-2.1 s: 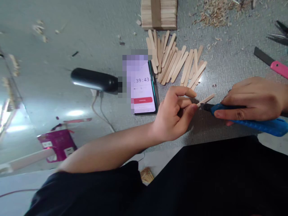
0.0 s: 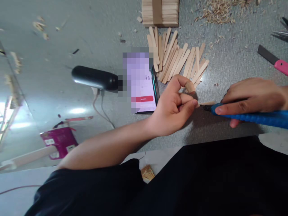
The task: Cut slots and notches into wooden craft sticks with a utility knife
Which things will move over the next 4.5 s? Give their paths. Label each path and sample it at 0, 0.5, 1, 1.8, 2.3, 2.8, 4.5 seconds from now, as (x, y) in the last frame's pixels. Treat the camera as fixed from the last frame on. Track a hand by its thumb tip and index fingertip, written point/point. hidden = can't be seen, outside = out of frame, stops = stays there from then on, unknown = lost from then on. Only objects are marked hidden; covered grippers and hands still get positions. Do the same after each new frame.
blue utility knife: (250, 116) (249, 123) (250, 116) (245, 121) (248, 117) (250, 118) (249, 125)
right hand: (220, 117)/(227, 118) (227, 124)/(221, 118) (242, 119)/(220, 109) (219, 118)/(226, 120) (218, 112)/(231, 118) (224, 122)/(223, 119) (224, 124)/(217, 119)

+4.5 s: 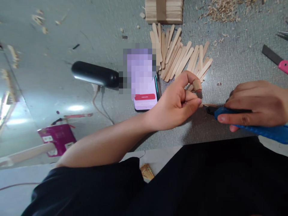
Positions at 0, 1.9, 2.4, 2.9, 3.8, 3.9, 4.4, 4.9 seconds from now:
blue utility knife: (251, 125) (254, 121) (256, 112) (258, 104) (258, 78) (256, 97) (262, 123) (271, 83)
wooden craft stick: (207, 105) (211, 104) (208, 105) (209, 104) (221, 143) (221, 143) (222, 136) (222, 134)
left hand: (203, 109)/(196, 95) (201, 104)/(205, 98) (202, 104)/(205, 99) (202, 102)/(202, 99) (210, 151)/(201, 150) (213, 155)/(206, 151) (214, 140)/(204, 144) (210, 135)/(214, 138)
right hand: (226, 124)/(219, 119) (235, 127)/(222, 117) unknown

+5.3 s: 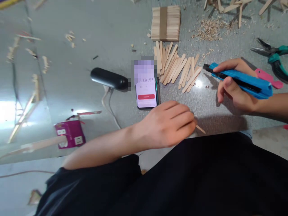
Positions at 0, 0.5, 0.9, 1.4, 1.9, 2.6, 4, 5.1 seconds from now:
blue utility knife: (240, 80) (246, 85) (252, 117) (255, 120) (246, 100) (237, 80) (241, 99) (233, 114)
wooden craft stick: (199, 128) (187, 119) (195, 87) (209, 103) (206, 105) (208, 103) (199, 102) (197, 100)
left hand: (192, 123)/(190, 127) (176, 114)/(184, 114) (183, 92)/(181, 82) (203, 107)/(204, 110) (195, 106)/(205, 104) (205, 117)/(212, 87) (191, 91)/(197, 89) (191, 91)/(199, 90)
right hand: (220, 82)/(215, 73) (230, 84)/(222, 75) (235, 127)/(228, 118) (252, 147)/(232, 119) unknown

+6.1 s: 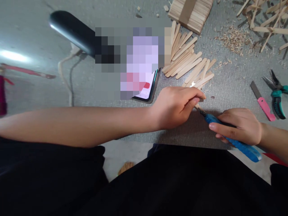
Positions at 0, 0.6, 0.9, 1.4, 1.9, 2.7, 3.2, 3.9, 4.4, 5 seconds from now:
blue utility knife: (232, 136) (232, 136) (237, 142) (232, 138) (232, 138) (240, 142) (235, 138) (235, 140) (247, 148) (243, 93)
wooden craft stick: (198, 108) (199, 108) (201, 109) (200, 109) (200, 109) (202, 110) (201, 108) (203, 109) (203, 109) (207, 110)
left hand: (196, 99)/(203, 100) (197, 98)/(203, 99) (197, 99)/(204, 99) (196, 99)/(203, 100) (196, 99)/(203, 100) (197, 99)/(204, 100) (197, 99)/(204, 100) (197, 100)/(203, 100) (197, 99)/(204, 100) (200, 109)/(203, 108)
right hand: (216, 131)/(210, 127) (218, 131)/(210, 126) (221, 134)/(214, 129) (219, 133)/(210, 128) (219, 133)/(210, 129) (224, 136)/(216, 134) (221, 134)/(214, 130) (219, 134)/(212, 129) (226, 144)/(221, 141) (227, 118)/(239, 89)

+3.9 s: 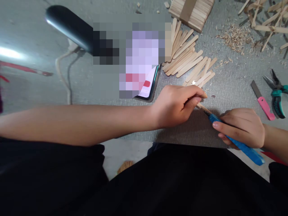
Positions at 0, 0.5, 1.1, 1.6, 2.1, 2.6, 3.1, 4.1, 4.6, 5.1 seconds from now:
blue utility knife: (235, 139) (247, 146) (243, 92) (227, 92) (233, 78) stops
wooden craft stick: (203, 108) (203, 108) (208, 109) (210, 124) (213, 93) (210, 80) (198, 68) (198, 76) (205, 89) (215, 95)
pink-handled flat blade tool: (262, 100) (262, 100) (262, 100) (262, 100) (260, 102) (260, 103) (231, 105) (219, 91) (223, 92) (217, 93)
left hand: (198, 98)/(204, 99) (197, 98)/(204, 98) (201, 108)/(204, 107) (200, 117)/(198, 120) (205, 99)/(205, 109) (206, 89)/(204, 102) (190, 81)/(195, 97) (195, 83)/(195, 99) (200, 91)/(194, 112) (206, 100)/(203, 118)
right hand: (219, 133)/(213, 128) (226, 142)/(221, 140) (227, 117)/(240, 88) (227, 96)/(230, 98) (261, 99)/(268, 99) (262, 104)/(265, 104) (219, 110)/(217, 109) (230, 87)/(217, 94) (220, 92)/(222, 101) (216, 101)/(219, 105)

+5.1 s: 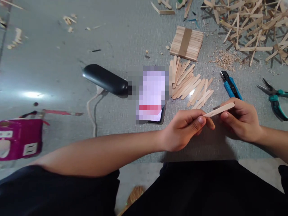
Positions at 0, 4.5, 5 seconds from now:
wooden craft stick: (217, 110) (226, 136) (226, 139)
left hand: (211, 118)/(210, 132) (223, 138)/(212, 152) (221, 138)/(210, 151)

